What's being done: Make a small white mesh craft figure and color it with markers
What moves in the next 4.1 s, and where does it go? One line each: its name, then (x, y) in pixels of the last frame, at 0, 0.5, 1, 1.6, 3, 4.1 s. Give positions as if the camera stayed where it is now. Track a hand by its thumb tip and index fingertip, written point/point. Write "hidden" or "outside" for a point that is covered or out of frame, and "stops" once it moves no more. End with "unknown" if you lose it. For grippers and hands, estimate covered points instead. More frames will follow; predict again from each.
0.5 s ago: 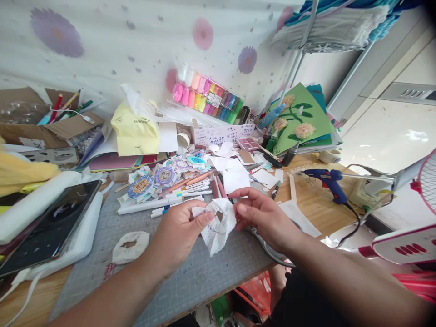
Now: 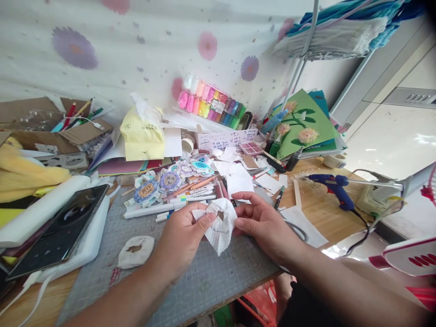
white mesh-wrapped cardboard piece: (220, 223) (218, 216) (220, 219) (221, 221) (220, 219) (226, 241)
left hand: (217, 211)/(216, 219) (215, 209)/(213, 216) (217, 212)/(211, 226) (218, 213)/(211, 228) (221, 221)/(219, 223) (221, 238)/(227, 244)
right hand: (234, 220)/(234, 198) (232, 222)/(232, 198) (225, 228)/(232, 194) (228, 226)/(231, 199) (228, 224)/(230, 200) (224, 224)/(231, 230)

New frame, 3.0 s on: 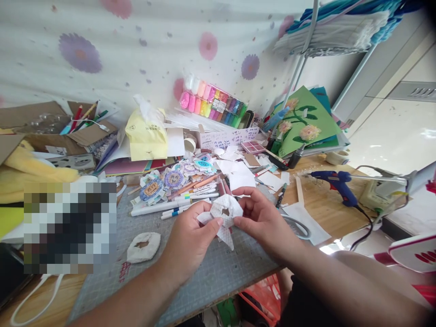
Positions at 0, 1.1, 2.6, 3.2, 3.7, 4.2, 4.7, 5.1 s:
white mesh-wrapped cardboard piece: (224, 215) (230, 236) (229, 225) (230, 226) (226, 226) (223, 221) (217, 232) (215, 226)
left hand: (225, 217)/(223, 219) (225, 233)/(231, 239) (230, 217)/(231, 226) (228, 217)/(226, 228) (226, 216)/(225, 228) (225, 210)/(223, 221) (211, 202)/(217, 225) (206, 198)/(211, 222)
right hand: (232, 220)/(233, 197) (228, 219)/(235, 226) (240, 216)/(228, 213) (240, 217)/(234, 218) (237, 219)/(229, 221) (238, 229)/(225, 214) (227, 229)/(233, 229) (219, 219)/(226, 221)

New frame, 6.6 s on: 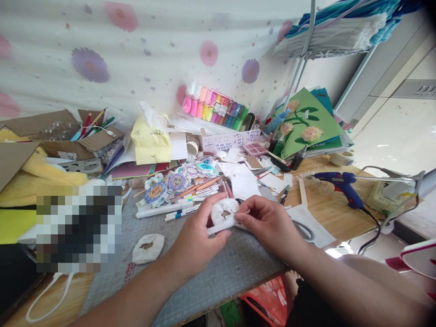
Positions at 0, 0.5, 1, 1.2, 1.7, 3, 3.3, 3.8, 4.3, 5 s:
blue hot glue gun: (341, 182) (341, 182) (341, 182) (341, 182) (343, 176) (303, 224) (302, 231) (309, 225) (334, 179) (342, 175)
white mesh-wrapped cardboard piece: (224, 214) (225, 218) (225, 220) (220, 211) (212, 206) (219, 211) (219, 210) (220, 211) (219, 209) (214, 206)
left hand: (227, 232)/(227, 196) (235, 236)/(227, 205) (230, 234)/(228, 206) (223, 222)/(219, 198) (213, 215)/(203, 193) (225, 222)/(216, 197) (222, 222)/(213, 197) (225, 223)/(215, 197) (227, 222)/(215, 197) (223, 209)/(207, 189)
right hand: (236, 214)/(239, 217) (237, 219)/(242, 221) (239, 220)/(242, 223) (256, 226)/(256, 230) (346, 182)/(351, 190) (279, 226)/(280, 224) (281, 231)/(287, 234) (287, 227)/(281, 219) (305, 185)/(312, 183) (336, 180)/(337, 179)

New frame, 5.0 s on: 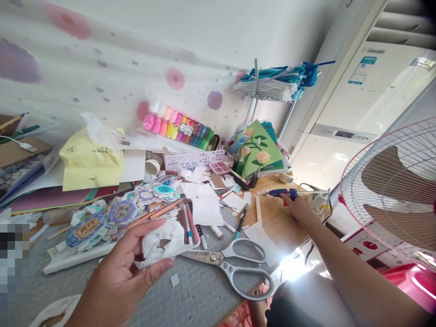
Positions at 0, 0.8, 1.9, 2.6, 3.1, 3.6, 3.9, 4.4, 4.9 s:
blue hot glue gun: (286, 193) (282, 201) stops
white mesh-wrapped cardboard piece: (163, 243) (165, 246) (178, 265) (180, 271) (181, 281) (184, 297) (183, 293) (181, 283) (178, 278)
left hand: (172, 248)/(159, 222) (175, 256)/(164, 227) (182, 282)/(183, 244) (187, 296)/(186, 250) (185, 312)/(189, 254) outside/(197, 270) (182, 324)/(196, 270) (179, 305)/(195, 262) (175, 296)/(193, 259)
right hand: (283, 198)/(284, 197) (277, 238)/(271, 225) (196, 248)/(195, 254) (197, 249)/(200, 258) (196, 258)/(204, 263) (197, 279)/(202, 278) (195, 273)/(204, 279) (193, 297)/(198, 274) (194, 276)/(195, 270)

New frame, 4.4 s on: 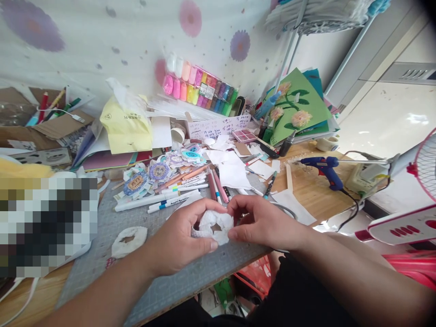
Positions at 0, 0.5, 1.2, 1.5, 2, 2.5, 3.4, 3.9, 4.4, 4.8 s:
blue hot glue gun: (326, 166) (326, 166) (326, 166) (326, 166) (326, 166) (326, 166) (326, 166) (326, 166) (307, 180) (278, 201)
white mesh-wrapped cardboard piece: (215, 227) (212, 223) (219, 203) (219, 205) (215, 205) (221, 217) (222, 213) (217, 204) (215, 203) (217, 207)
left hand: (215, 242)/(226, 213) (210, 236)/(224, 211) (212, 205)/(212, 209) (211, 211)/(210, 219) (202, 212)/(205, 218) (213, 211)/(217, 219) (213, 209)/(211, 218) (206, 203)/(207, 209) (204, 198)/(206, 208) (208, 202)/(209, 213)
right hand: (227, 238)/(229, 222) (226, 224)/(226, 220) (222, 220)/(230, 217) (230, 205)/(227, 186) (224, 202)/(227, 209) (221, 203)/(230, 206) (241, 183)/(235, 191) (338, 184)/(344, 189) unknown

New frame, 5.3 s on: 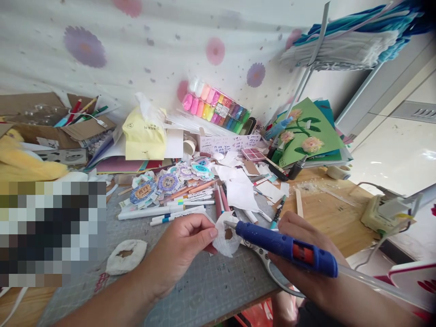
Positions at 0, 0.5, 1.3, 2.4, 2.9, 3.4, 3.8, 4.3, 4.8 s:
blue hot glue gun: (293, 248) (296, 242) (296, 248) (364, 189) (337, 193) (339, 195) (341, 199) stops
white mesh-wrapped cardboard piece: (228, 234) (226, 233) (225, 232) (226, 229) (223, 225) (223, 225) (227, 236) (235, 257) (230, 255)
left hand: (220, 229)/(218, 242) (217, 228)/(215, 243) (217, 229)/(213, 241) (217, 223)/(217, 235) (216, 220)/(217, 225) (216, 219)/(217, 232) (218, 226)/(218, 241) (227, 247)/(220, 259) (222, 243)/(216, 254)
right hand: (274, 251)/(278, 261) (278, 244)/(290, 258) (281, 252)/(284, 259) (328, 199)/(331, 199) (328, 197)/(327, 196) unknown

